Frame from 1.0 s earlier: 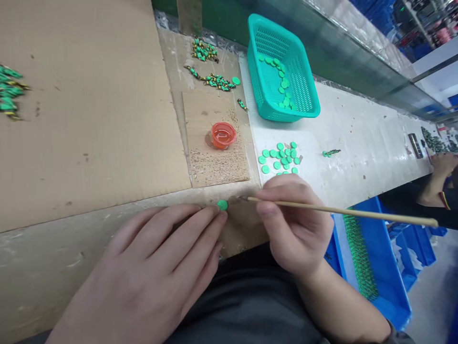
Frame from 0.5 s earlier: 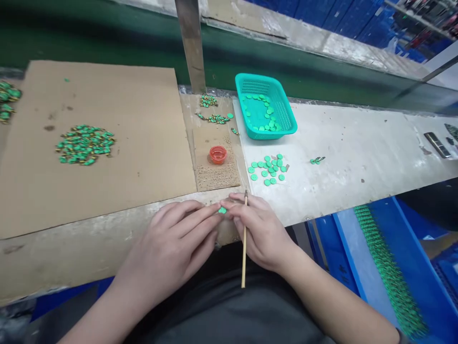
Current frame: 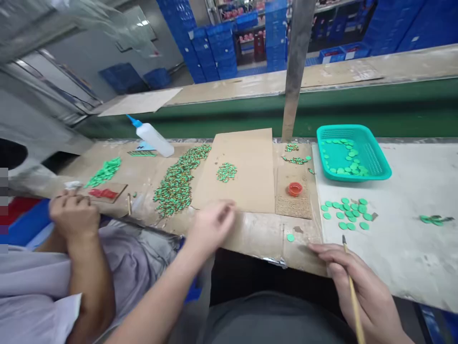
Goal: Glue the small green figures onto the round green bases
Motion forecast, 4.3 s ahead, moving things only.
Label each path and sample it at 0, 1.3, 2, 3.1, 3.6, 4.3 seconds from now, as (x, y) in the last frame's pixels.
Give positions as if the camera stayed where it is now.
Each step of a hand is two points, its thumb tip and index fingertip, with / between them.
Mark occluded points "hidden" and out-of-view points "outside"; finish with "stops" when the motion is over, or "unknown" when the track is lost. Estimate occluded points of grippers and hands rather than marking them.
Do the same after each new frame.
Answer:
wooden glue brush: (354, 296) (368, 293) (337, 277) (369, 257) (365, 238) (345, 230)
small green figure: hidden hidden (286, 221) (304, 233) (293, 229) (298, 231)
left hand: (230, 208)/(233, 206) (199, 173)/(194, 172) (291, 216)/(274, 216) (309, 229)/(294, 227) (290, 227)/(293, 230) (296, 230)/(298, 233)
right hand: (332, 263)/(319, 260) (338, 265)/(326, 270) (311, 243)/(307, 237) (367, 254)/(345, 219) (340, 236)/(340, 226) (320, 234)/(317, 240)

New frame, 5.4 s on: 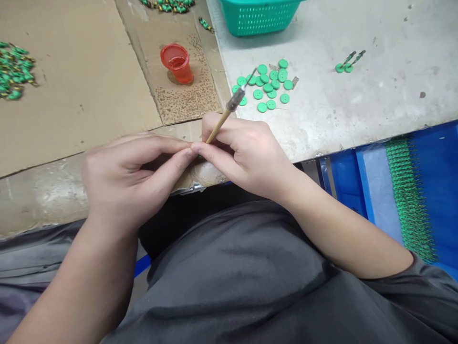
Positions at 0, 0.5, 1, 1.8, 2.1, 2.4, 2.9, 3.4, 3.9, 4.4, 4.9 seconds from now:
wooden glue brush: (223, 118) (205, 126) (215, 114) (233, 90) (278, 131) (273, 136) (341, 148) (453, 139) outside outside (373, 81)
round green base: hidden hidden (200, 151) (197, 152) (178, 178) (179, 179) (302, 78) (329, 59) (327, 70) stops
small green figure: hidden hidden (198, 149) (193, 148) (164, 159) (164, 156) (316, 60) (339, 49) (333, 63) stops
left hand: (194, 148)/(196, 153) (193, 150)/(196, 155) (193, 149)/(195, 150) (187, 146)/(190, 148) (139, 140)/(174, 158) unknown
right hand: (186, 143)/(195, 157) (182, 146)/(184, 159) unknown

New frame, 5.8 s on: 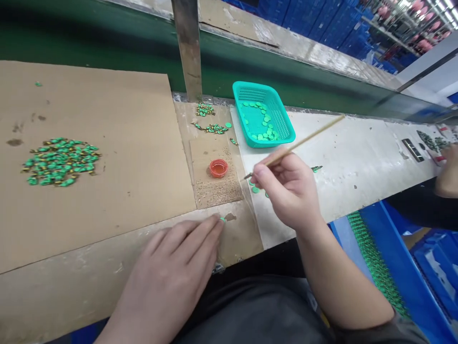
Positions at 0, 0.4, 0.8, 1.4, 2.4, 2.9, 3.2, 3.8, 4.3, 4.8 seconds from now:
wooden glue brush: (293, 146) (257, 129) (248, 136) (260, 136) (282, 238) (275, 235) (273, 233) (272, 196) (243, 130) (244, 130)
left hand: (212, 244)/(223, 226) (198, 243)/(222, 227) (206, 258)/(221, 247) (213, 256)/(223, 237) (208, 270)/(224, 246) (209, 274)/(226, 245) (209, 276)/(226, 245) (210, 268)/(226, 242) (210, 265)/(226, 239) (211, 263)/(226, 239)
right hand: (251, 166)/(257, 172) (224, 153)/(232, 164) (218, 158)/(227, 172) (221, 159)/(226, 172) (231, 225)/(226, 227) (226, 228)/(221, 233) (226, 227)/(221, 233) (236, 204)/(233, 207) (215, 157)/(228, 172) (214, 158)/(227, 171)

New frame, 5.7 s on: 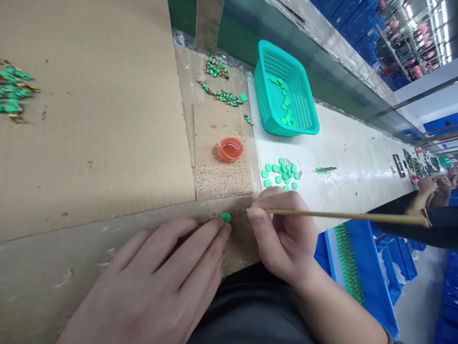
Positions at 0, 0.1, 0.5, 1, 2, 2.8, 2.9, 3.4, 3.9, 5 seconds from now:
wooden glue brush: (333, 215) (324, 227) (309, 221) (308, 225) (299, 212) (286, 277) (293, 288) (309, 286) (333, 319) (306, 274)
round green base: (226, 217) (226, 216) (227, 216) (227, 216) (225, 215) (231, 226) (232, 229) stops
left hand: (208, 270)/(228, 240) (206, 271)/(226, 244) (206, 271)/(224, 247) (205, 274)/(225, 248) (214, 266)/(231, 233) (218, 252)/(237, 242) (218, 248)/(237, 239) unknown
right hand: (249, 211)/(253, 219) (245, 223)/(250, 231) (238, 224)/(242, 232) (235, 225)/(240, 232) (244, 221)/(238, 223) (259, 248)/(245, 243) (262, 253)/(248, 248) (277, 258)/(265, 261) (287, 278)/(273, 289) (309, 256)/(291, 230)

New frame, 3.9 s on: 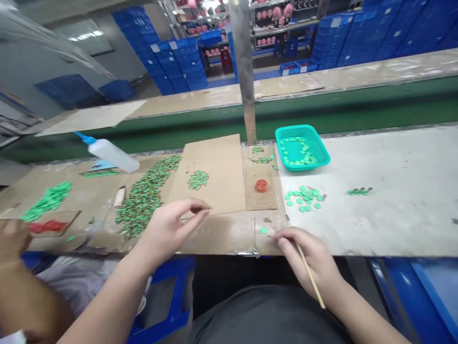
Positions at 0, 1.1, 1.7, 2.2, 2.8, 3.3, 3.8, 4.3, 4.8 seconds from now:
wooden glue brush: (309, 272) (297, 247) (303, 220) (305, 221) (287, 209) (283, 207) (281, 210) (284, 216) (279, 215)
small green figure: (208, 210) (261, 220) (266, 223) (267, 226) (268, 227) hidden hidden hidden hidden
left hand: (203, 209)/(201, 211) (264, 221)/(260, 220) (265, 224)/(265, 223) (266, 228)/(268, 227) (266, 226)/(269, 225) (266, 226)/(268, 225) (266, 225)/(268, 225) (266, 226)/(266, 226) (266, 227)/(265, 229)
right hand: (278, 239)/(271, 243) (301, 238)/(284, 218) (295, 221)/(291, 223) (290, 228)/(287, 233) (267, 223)/(269, 230) (266, 223)/(264, 227) (268, 222)/(269, 230) (266, 226)/(265, 229) (263, 226)/(263, 230)

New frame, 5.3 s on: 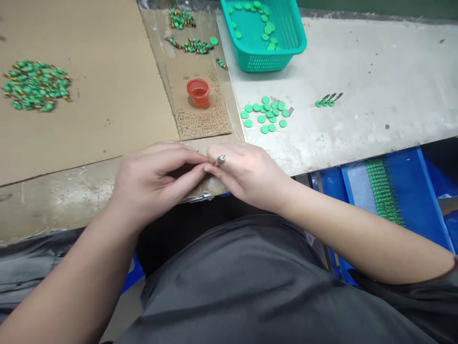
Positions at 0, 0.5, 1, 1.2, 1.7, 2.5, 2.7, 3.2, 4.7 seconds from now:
wooden glue brush: (220, 160) (286, 153) (275, 147) (314, 146) outside (450, 162) (342, 144) (256, 113) outside
round green base: (211, 177) (209, 182) (240, 182) (248, 153) (310, 101) (306, 106) (306, 106) (306, 106) hidden
small green figure: hidden (199, 169) (234, 160) (246, 138) (315, 94) (311, 100) (311, 100) (311, 100) hidden
left hand: (209, 166)/(213, 166) (200, 160)/(195, 165) (265, 130)/(225, 158) (272, 124)/(244, 139) (323, 85)/(310, 96) (249, 64)/(222, 82) (222, 124)/(199, 144) (152, 170)/(158, 187) unknown
right hand: (204, 167)/(202, 175) (252, 165)/(254, 176) (265, 171)/(265, 181) (306, 170)/(313, 139) outside (426, 143)/(412, 164) (329, 127)/(305, 117) (243, 130)/(238, 132) (159, 45)/(190, 81)

